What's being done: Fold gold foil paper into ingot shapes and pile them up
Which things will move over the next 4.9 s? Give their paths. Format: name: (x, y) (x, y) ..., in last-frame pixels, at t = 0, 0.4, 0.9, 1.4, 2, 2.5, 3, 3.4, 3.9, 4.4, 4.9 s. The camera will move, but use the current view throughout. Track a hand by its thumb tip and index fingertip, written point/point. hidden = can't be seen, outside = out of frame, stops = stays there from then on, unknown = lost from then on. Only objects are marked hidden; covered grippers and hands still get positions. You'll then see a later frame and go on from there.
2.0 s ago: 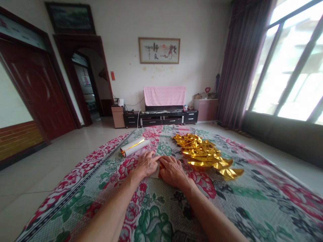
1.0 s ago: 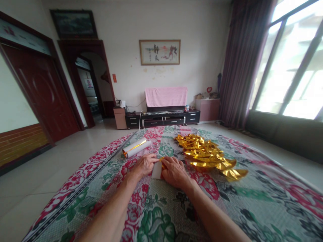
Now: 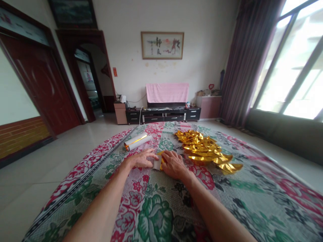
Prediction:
left hand: (150, 166)/(158, 159) (152, 166)/(158, 161) (154, 161)/(158, 160) (150, 164)/(158, 162) (154, 166)/(158, 166) (156, 166)/(158, 167) (157, 166)/(156, 167) (157, 166)/(157, 167) (158, 166)/(157, 166) (158, 166)/(157, 166) (158, 166)/(158, 163)
right hand: (164, 162)/(160, 158) (163, 162)/(160, 158) (163, 162)/(160, 158) (163, 162)/(160, 158) (162, 165)/(160, 157) (161, 167)/(160, 156) stops

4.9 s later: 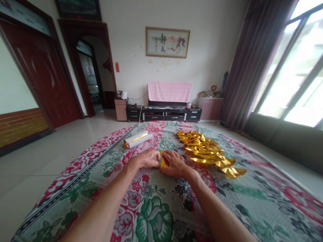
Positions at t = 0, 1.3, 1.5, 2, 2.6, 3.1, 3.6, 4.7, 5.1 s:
left hand: (158, 166)/(158, 163) (157, 166)/(159, 166) (157, 166)/(159, 165) (158, 166)/(159, 165) (158, 165)/(159, 164) (158, 165)/(158, 165) (159, 164)/(158, 166) (158, 163)/(153, 163) (156, 162)/(152, 162)

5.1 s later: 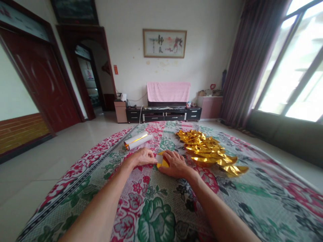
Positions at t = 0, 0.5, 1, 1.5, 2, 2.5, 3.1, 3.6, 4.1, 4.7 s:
left hand: (156, 162)/(153, 163) (156, 164)/(152, 162) (157, 162)/(155, 163) (156, 162)/(158, 163) (158, 159)/(160, 160) (158, 160)/(160, 161) (157, 166)/(160, 166) stops
right hand: (160, 168)/(161, 156) (159, 168)/(161, 156) (159, 167)/(161, 158) (166, 163)/(163, 157) (164, 162)/(165, 159) (164, 159)/(168, 158) (166, 168)/(162, 169) (164, 167)/(161, 169) (164, 169)/(160, 171) (164, 166)/(160, 167)

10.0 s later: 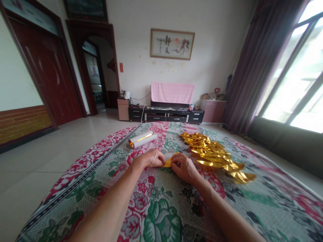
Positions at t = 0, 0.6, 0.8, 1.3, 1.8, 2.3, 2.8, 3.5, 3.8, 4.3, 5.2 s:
left hand: (161, 165)/(164, 166) (160, 165)/(164, 166) (160, 165)/(164, 166) (161, 166)/(164, 166) (160, 165)/(163, 166) (161, 165)/(164, 166) (162, 166)/(164, 166) (163, 166)/(164, 166) (160, 160)/(162, 161) (162, 159)/(163, 157) (160, 155)/(165, 151)
right hand: (174, 163)/(172, 167) (171, 164)/(169, 166) (170, 163)/(167, 167) (167, 163)/(167, 166) (165, 164)/(166, 166) (168, 162)/(167, 166) (170, 164)/(167, 166) (176, 163)/(172, 164) (172, 163)/(172, 165) (170, 167)/(171, 166) (179, 162)/(175, 154)

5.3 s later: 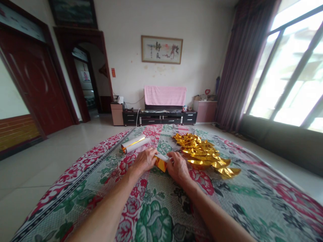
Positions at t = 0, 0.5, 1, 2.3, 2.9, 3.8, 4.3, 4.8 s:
left hand: (154, 158)/(158, 156) (159, 163)/(157, 162) (159, 166)/(161, 167) (160, 167)/(160, 167) (161, 170)/(162, 170) (160, 165)/(159, 168) stops
right hand: (171, 162)/(167, 156) (169, 165)/(164, 164) (168, 170)/(163, 172) (165, 174)/(163, 173) (169, 168)/(165, 170) (170, 165)/(165, 167) (171, 166)/(166, 167) (173, 166)/(167, 165)

